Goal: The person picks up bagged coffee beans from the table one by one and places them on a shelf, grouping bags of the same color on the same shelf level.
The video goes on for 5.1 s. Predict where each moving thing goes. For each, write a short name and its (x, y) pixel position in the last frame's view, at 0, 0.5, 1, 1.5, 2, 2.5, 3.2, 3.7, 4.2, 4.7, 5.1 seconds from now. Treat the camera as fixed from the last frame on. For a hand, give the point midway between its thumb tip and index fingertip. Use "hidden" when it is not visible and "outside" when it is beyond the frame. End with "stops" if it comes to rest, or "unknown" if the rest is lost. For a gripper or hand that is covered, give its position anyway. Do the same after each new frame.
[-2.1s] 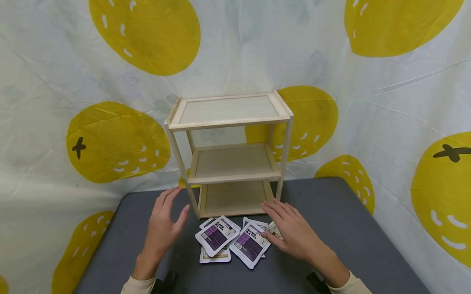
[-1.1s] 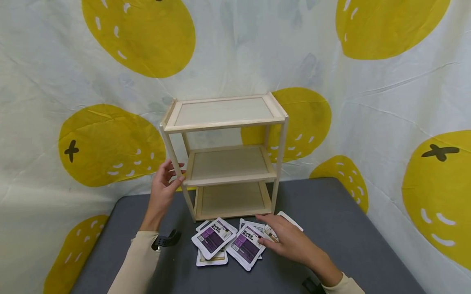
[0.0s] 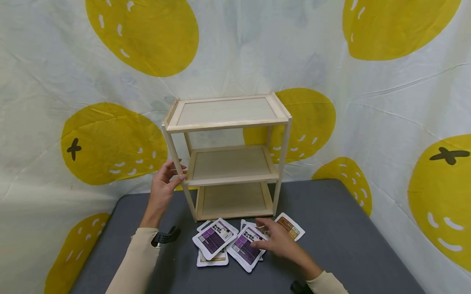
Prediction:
purple and white coffee bag: (247, 247) (247, 248) (247, 248) (251, 249) (256, 246) (258, 246) (258, 240) (258, 244) (254, 239) (252, 235) (250, 231)
right hand: (258, 233) (257, 237) (253, 239) (256, 239) (264, 241) (263, 240) (262, 234) (260, 241) (260, 236) (259, 233) (259, 228)

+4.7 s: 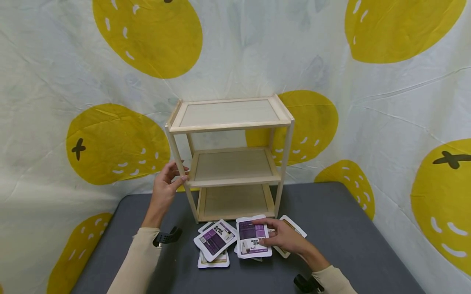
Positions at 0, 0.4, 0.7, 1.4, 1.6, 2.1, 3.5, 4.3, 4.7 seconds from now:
purple and white coffee bag: (253, 237) (251, 232) (250, 228) (246, 224) (247, 221) (251, 217) (254, 171) (259, 133) (260, 117)
right hand: (260, 234) (261, 230) (261, 225) (261, 221) (261, 219) (261, 219) (268, 173) (273, 134) (274, 120)

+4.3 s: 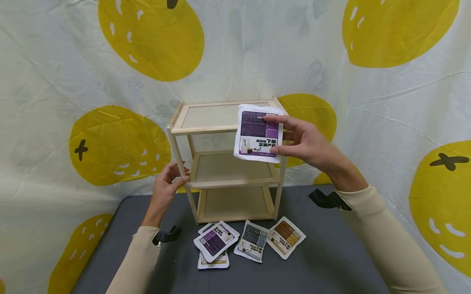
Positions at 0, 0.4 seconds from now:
purple and white coffee bag: (259, 134) (260, 118)
right hand: (273, 136) (273, 121)

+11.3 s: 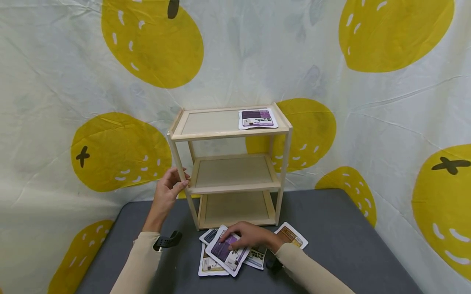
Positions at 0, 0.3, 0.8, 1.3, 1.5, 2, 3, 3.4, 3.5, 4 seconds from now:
purple and white coffee bag: (228, 250) (231, 250) (233, 250) (234, 247) (234, 245) (234, 240) (234, 231) (234, 225) (234, 223) (231, 218)
right hand: (229, 247) (234, 247) (237, 246) (240, 242) (241, 239) (243, 236) (246, 226) (247, 220) (248, 218) (246, 212)

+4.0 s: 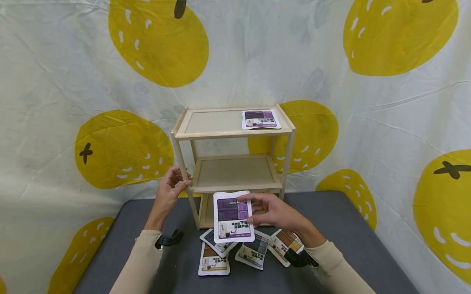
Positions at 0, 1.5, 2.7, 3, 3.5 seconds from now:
purple and white coffee bag: (233, 217) (229, 194) (224, 163) (223, 153) (223, 139)
right hand: (247, 211) (245, 185) (240, 155) (238, 146) (239, 132)

